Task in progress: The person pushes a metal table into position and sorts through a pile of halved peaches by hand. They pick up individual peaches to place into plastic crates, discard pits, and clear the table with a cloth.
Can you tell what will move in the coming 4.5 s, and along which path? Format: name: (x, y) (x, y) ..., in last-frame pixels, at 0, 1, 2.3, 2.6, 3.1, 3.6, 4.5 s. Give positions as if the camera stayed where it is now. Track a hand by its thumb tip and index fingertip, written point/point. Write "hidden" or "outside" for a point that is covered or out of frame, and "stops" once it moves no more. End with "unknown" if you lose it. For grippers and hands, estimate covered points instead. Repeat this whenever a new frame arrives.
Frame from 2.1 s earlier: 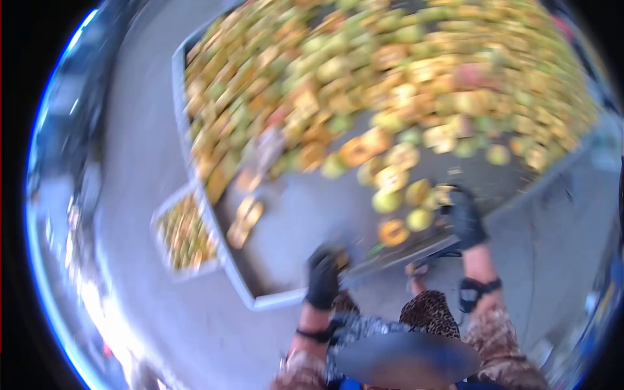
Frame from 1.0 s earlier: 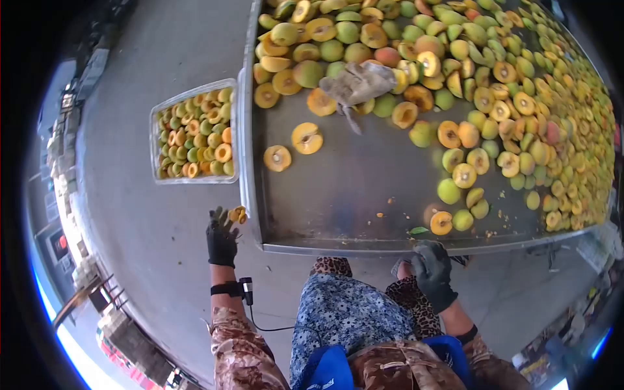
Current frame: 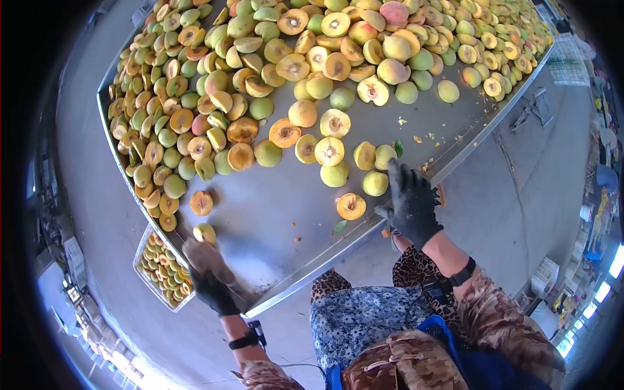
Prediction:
beige cloth glove rag: (207, 258) (301, 198) outside (512, 71) (477, 23) outside (490, 84)
pile of halved peaches: (293, 63) (293, 63) (394, 6) (410, 5) (383, 3) outside outside
left hand: (207, 273)/(193, 263) (316, 251)/(304, 225) (333, 47)/(314, 24) (334, 47)/(315, 23) (331, 53)/(308, 27) (329, 53)/(310, 32) (414, 55)/(396, 40)
right hand: (383, 205)/(392, 162) (301, 209)/(298, 194) (396, 11)/outside (513, 76)/(521, 70) (477, 22)/(478, 17) outside (497, 93)/(500, 87)

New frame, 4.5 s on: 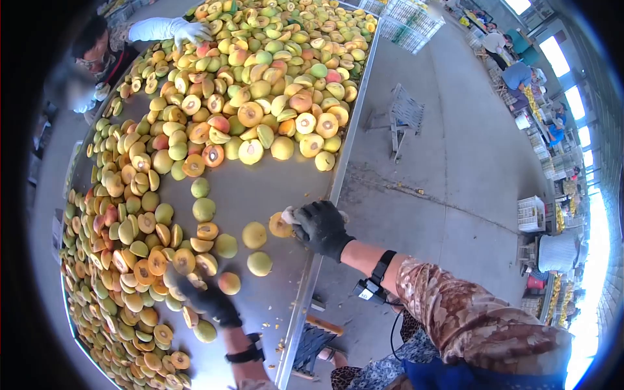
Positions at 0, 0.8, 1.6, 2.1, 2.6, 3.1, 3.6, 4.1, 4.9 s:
beige cloth glove rag: (291, 215) (343, 84) (329, 86) (333, 77) (264, 67) (197, 76) (202, 66) (351, 53) (320, 105)
pile of halved peaches: (195, 146) (261, 93) (238, 79) (263, 76) (234, 66) (174, 85) (173, 101) (210, 77) (210, 77)
left hand: (200, 275)/(182, 271) (266, 203)/(248, 199) (350, 132)/(307, 121) (329, 117)/(294, 111) (258, 103)/(221, 96) (191, 101)/(160, 109) (177, 105)/(153, 105) (344, 93)/(334, 79) (335, 128)/(300, 112)
right hand: (298, 227)/(297, 216) (346, 93)/(350, 85) (328, 91)/(324, 73) (336, 83)/(319, 67) (266, 73)/(251, 58) (201, 82)/(187, 68) (205, 63)/(199, 62) (350, 56)/(346, 48) (317, 107)/(306, 101)

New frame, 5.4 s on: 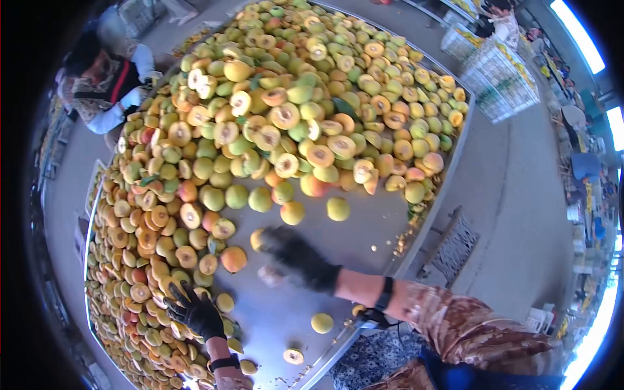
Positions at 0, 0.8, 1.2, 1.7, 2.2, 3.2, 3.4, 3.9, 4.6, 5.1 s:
beige cloth glove rag: (273, 276) (308, 114) (272, 95) (166, 112) (318, 195) (431, 141) (387, 131) (345, 102) (274, 93) (359, 151)
pile of halved peaches: (244, 146) (232, 144) (202, 154) (220, 153) (251, 153) (286, 103) (279, 104) (230, 122) (213, 170) (215, 183)
left hand: (202, 295)/(180, 281) (261, 234)/(241, 217) (261, 234)/(241, 217) (260, 233)/(240, 218) (258, 230)/(241, 215) (242, 233)/(228, 223) (243, 232)/(227, 221) (250, 230)/(228, 218) stops
right hand: (270, 270)/(262, 251) (302, 115)/(316, 94) (223, 113)/(225, 93) (169, 113)/(168, 111) (314, 199)/(317, 178) (424, 144)/(431, 136) (381, 131)/(387, 125) (335, 103)/(343, 95) (266, 84)/(267, 78) (356, 152)/(357, 145)

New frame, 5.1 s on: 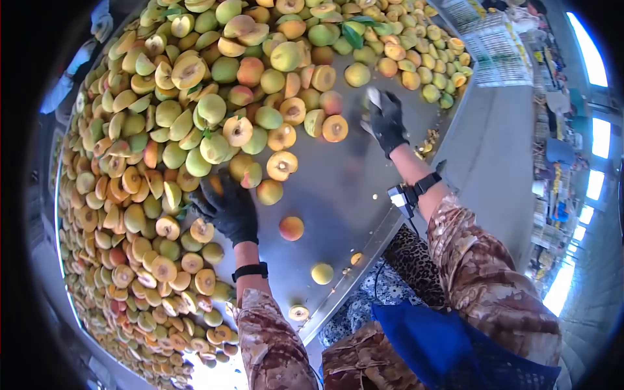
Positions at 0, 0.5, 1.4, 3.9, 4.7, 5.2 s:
beige cloth glove rag: (373, 97) (345, 151) (228, 216) (244, 273) (321, 243) (321, 243)
pile of halved peaches: (195, 127) (194, 124) (131, 255) (140, 190) (241, 41) (241, 41)
left hand: (240, 184)/(225, 171) (339, 263)/(303, 262) (201, 260)/(163, 291) (188, 336)/(185, 344) (235, 237)/(209, 238) (392, 150)/(375, 134)
right hand: (370, 99)/(370, 91) (350, 156)/(351, 125) (213, 233)/(183, 227) (223, 283)/(214, 287) (373, 196)/(371, 173) (460, 79)/(461, 65)

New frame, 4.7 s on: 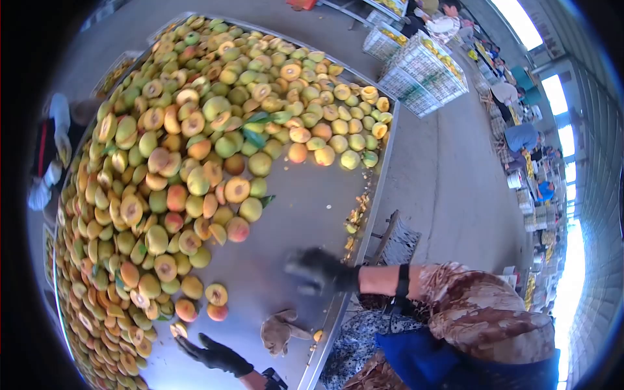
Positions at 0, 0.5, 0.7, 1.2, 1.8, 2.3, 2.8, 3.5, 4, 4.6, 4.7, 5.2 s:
beige cloth glove rag: (281, 331) (281, 331) (281, 331) (281, 331) (281, 331) (281, 331) (281, 331) (281, 331) (281, 331) (281, 331) (281, 331) (239, 296)
pitted peach half: hidden (381, 112) (375, 127) (353, 181) (348, 201) (346, 211) (336, 214) (310, 221) (321, 242) (338, 340) (338, 360) outside
handful of pitted peach halves: (374, 98) (374, 98) (374, 98) (374, 98) (365, 101) (371, 104) (378, 108) (305, 234) (326, 253) (339, 351) (337, 370) outside
pitted peach half: hidden hidden hidden (370, 143) (370, 143) (370, 143) (370, 143) (370, 143) (332, 161) (338, 278) (320, 318) (255, 295)
left hand: (197, 336)/(177, 337) (309, 239)/(289, 230) (342, 205)/(333, 197) (345, 174)/(344, 170) (340, 196)/(343, 194) (339, 209)/(338, 201) (335, 213)/(329, 206) (290, 232)/(291, 220) (320, 249)/(314, 237) (322, 360)/(324, 331) (323, 381)/(322, 353) outside
right hand: (302, 286)/(292, 267) (380, 129)/(377, 114) (379, 133)/(377, 128) (356, 159)/(354, 144) (365, 101)/(375, 91) (359, 100)/(360, 87) (378, 109)/(381, 98) (361, 153)/(365, 137) (335, 165)/(333, 143) (343, 286)/(318, 272) (324, 324)/(292, 315) (249, 308)/(236, 281)

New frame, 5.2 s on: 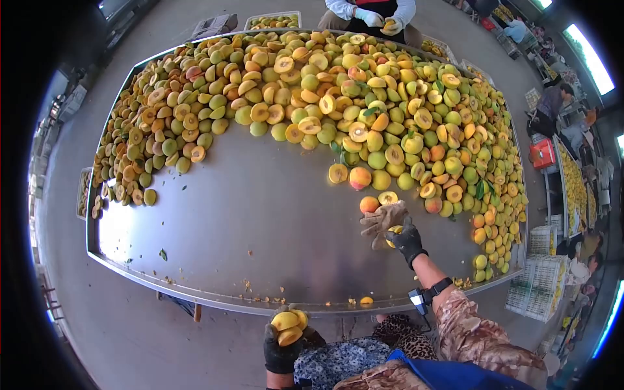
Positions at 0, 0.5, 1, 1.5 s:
beige cloth glove rag: (383, 222) (248, 183) stops
pitted peach half: (297, 319) (240, 309) (210, 286) (180, 277)
handful of pitted peach halves: (287, 329) (225, 317) (194, 295) (166, 285)
pitted peach half: (394, 235) (311, 188) (270, 162) (298, 176)
left hand: (264, 325)/(289, 307) (210, 317)/(228, 299) (183, 299)/(200, 280) (159, 292)/(172, 272)
right hand: (385, 233)/(398, 216) (305, 195)/(321, 158) (261, 160)/(277, 142) (282, 164)/(294, 149)

